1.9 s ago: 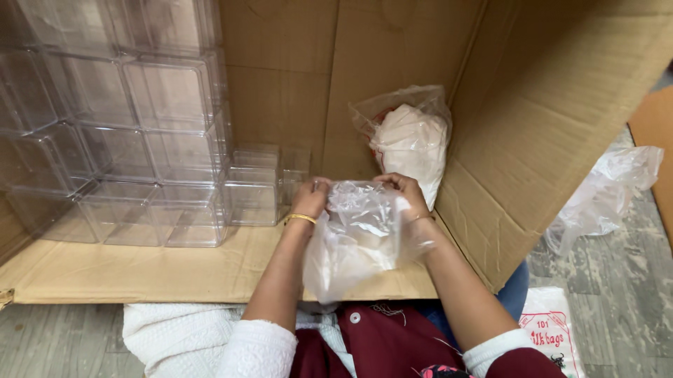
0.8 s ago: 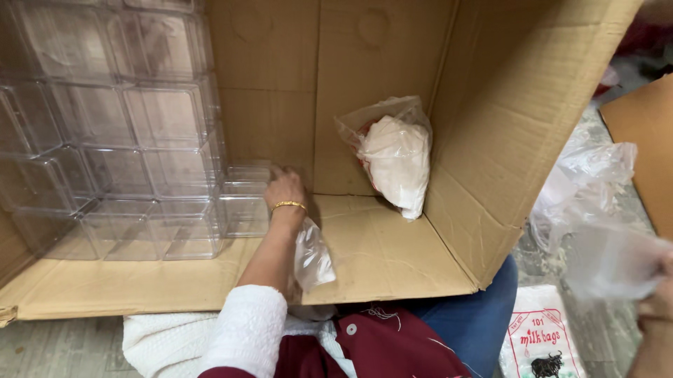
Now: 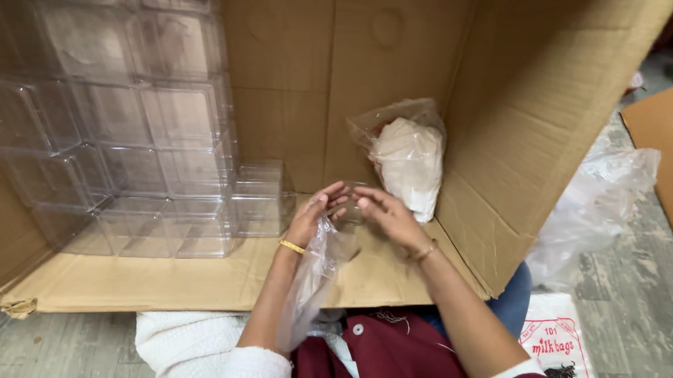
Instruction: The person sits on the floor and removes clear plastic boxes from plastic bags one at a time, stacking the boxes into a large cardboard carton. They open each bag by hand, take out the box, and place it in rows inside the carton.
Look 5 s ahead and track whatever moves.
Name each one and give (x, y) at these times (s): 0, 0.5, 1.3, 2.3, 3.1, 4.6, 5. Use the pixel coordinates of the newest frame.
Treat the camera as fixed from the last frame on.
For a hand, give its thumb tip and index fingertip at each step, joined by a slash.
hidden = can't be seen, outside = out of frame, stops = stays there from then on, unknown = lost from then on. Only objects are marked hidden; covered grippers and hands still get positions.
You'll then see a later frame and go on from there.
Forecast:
large cardboard carton: (321, 155) (321, 155) (321, 155) (321, 155) (321, 155) (321, 155) (293, 143)
opened printed milk bags packet: (406, 158) (406, 158) (406, 158) (406, 158) (406, 158) (373, 186) (502, 200)
clear plastic box: (345, 205) (342, 210) (350, 212) (350, 235) (379, 337) hidden hidden
thin clear plastic bag: (313, 278) (323, 258) (355, 235) (350, 250) (375, 336) hidden hidden
left hand: (323, 194)/(339, 184) (330, 201)/(340, 201) (328, 196)/(324, 198) (322, 205)/(334, 198) (366, 234)/(365, 232) (7, 219)/outside outside
right hand: (361, 200)/(354, 190) (361, 212)/(353, 208) (371, 193)/(358, 184) (377, 215)/(373, 210) (384, 299)/(371, 282) (399, 204)/(412, 181) (535, 165)/(587, 172)

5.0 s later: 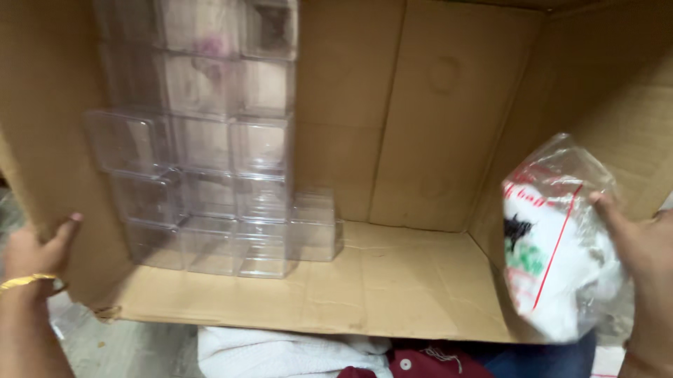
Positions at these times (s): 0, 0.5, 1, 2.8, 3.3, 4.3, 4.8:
large cardboard carton: (347, 173) (366, 165) (357, 139) (354, 210) stops
opened printed milk bags packet: (557, 242) (648, 141) hidden (423, 58) outside outside outside
left hand: (82, 214)/(72, 218) (102, 235)/(96, 242) (302, 311)/(301, 303) (282, 261)/(291, 261) outside/(337, 327) outside outside/(270, 354)
right hand: (596, 208)/(654, 219) (537, 245)/(563, 237) outside/(334, 353) (665, 36)/(654, 26) outside unknown

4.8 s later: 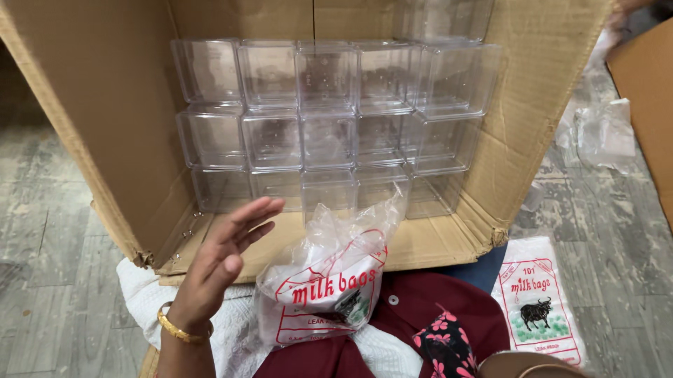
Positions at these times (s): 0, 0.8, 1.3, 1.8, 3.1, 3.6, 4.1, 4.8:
opened printed milk bags packet: (326, 286) (340, 280) (381, 288) (383, 277) (320, 301) (286, 288) (283, 297) (291, 298)
bunch of thin white plastic bags: hidden hidden hidden hidden hidden hidden (348, 243) (374, 240)
left hand: (236, 260)/(262, 203) (315, 303)/(310, 227) (353, 307)/(362, 224) (324, 279)/(328, 264) (274, 281)/(285, 267) (253, 271)/(257, 221) (345, 256)/(348, 226) (351, 262)/(351, 245)

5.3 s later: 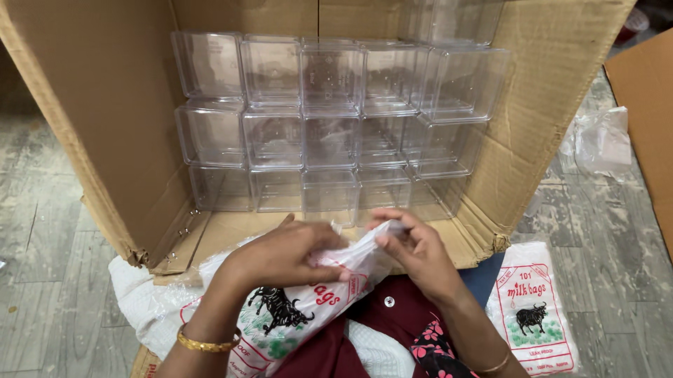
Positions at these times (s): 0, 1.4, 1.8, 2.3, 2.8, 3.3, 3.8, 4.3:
opened printed milk bags packet: (276, 310) (243, 328) (254, 351) (150, 358) stops
bunch of thin white plastic bags: (363, 250) (385, 274) (469, 246) (414, 274) (308, 282) (312, 273) (312, 281) (298, 295)
left hand: (350, 279)/(348, 247) (334, 313)/(346, 290) (287, 349)/(296, 303) (364, 289)/(375, 216) (283, 288)/(280, 267) (362, 205)/(333, 177) (344, 230)/(325, 183) (352, 242)/(344, 238)
right hand: (385, 236)/(380, 222) (405, 288)/(381, 255) (538, 239)/(521, 206) (437, 268)/(413, 222) (357, 248)/(343, 234) (352, 245)/(346, 237) (351, 249)/(351, 243) (477, 223)/(466, 225)

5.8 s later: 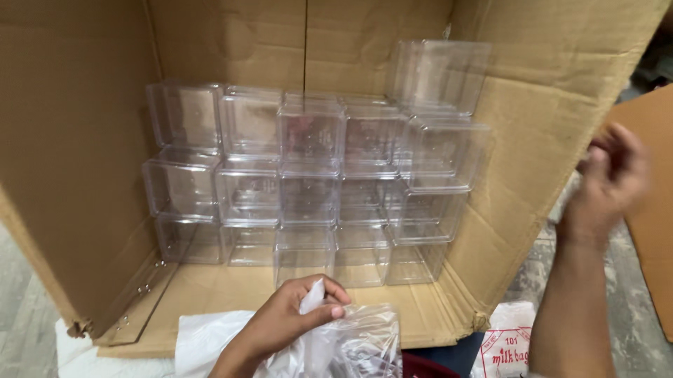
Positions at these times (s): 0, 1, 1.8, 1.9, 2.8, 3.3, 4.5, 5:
bunch of thin white plastic bags: (237, 341) (250, 355) (235, 345) (232, 344) (272, 341) (270, 344) (240, 336) (250, 331)
thin clear plastic bag: (363, 338) (380, 319) (343, 299) (346, 282) (528, 277) hidden hidden hidden
thin clear plastic bag: hidden hidden hidden hidden hidden hidden (319, 280) (324, 263)
left hand: (341, 312)/(343, 305) (329, 276)/(319, 275) (293, 244)/(302, 238) (283, 234)/(288, 227) (310, 261)/(318, 249) (300, 260)/(298, 254) (277, 232)/(278, 223) (287, 215)/(289, 214)
right hand: (589, 148)/(594, 135) (430, 268)/(421, 267) (374, 241)/(371, 232) (351, 236)/(349, 228) (570, 274)/(565, 278) (415, 289)/(421, 245) (345, 232)/(335, 223) (343, 220)/(334, 224)

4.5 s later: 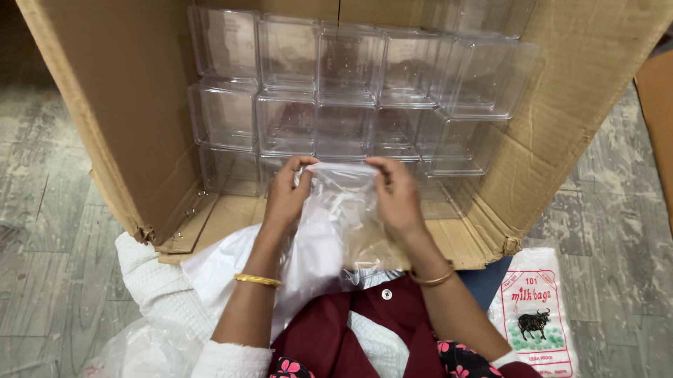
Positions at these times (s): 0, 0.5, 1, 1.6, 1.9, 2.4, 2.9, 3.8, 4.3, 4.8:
bunch of thin white plastic bags: (279, 262) (287, 260) (305, 251) (363, 142) (327, 160) (306, 177) (268, 231) (263, 253) (308, 268) (300, 276)
thin clear plastic bag: (352, 215) (356, 200) (606, 226) hidden hidden hidden hidden hidden hidden hidden
clear plastic box: (487, 80) (487, 80) (487, 80) (487, 80) (456, 76) (372, 74) (291, 183) (279, 190) (297, 193) (297, 193)
clear plastic box: (464, 145) (464, 145) (464, 145) (464, 145) (464, 145) (397, 139) (384, 191) (384, 191) hidden hidden
clear plastic box: hidden hidden hidden hidden hidden hidden (329, 192) (329, 192) (381, 190) (359, 201)
clear plastic box lid: hidden hidden hidden hidden hidden hidden hidden hidden (396, 181) (409, 200)
left hand: (311, 170)/(312, 162) (322, 154)/(322, 154) (366, 171)/(364, 154) (460, 55)/(471, 7) (413, 89)/(413, 59) (354, 107)/(353, 68) (302, 196)/(301, 164) (284, 217)/(286, 183) (364, 184)/(374, 151) (326, 205)/(350, 163)
right hand: (379, 170)/(369, 161) (377, 158)/(367, 162) (626, 219)/(597, 200) (628, 158)/outside (438, 190)/(497, 154) (407, 166)/(452, 115) (418, 184)/(440, 147) (411, 209)/(429, 165) (400, 217)/(404, 147) (387, 239)/(414, 151)

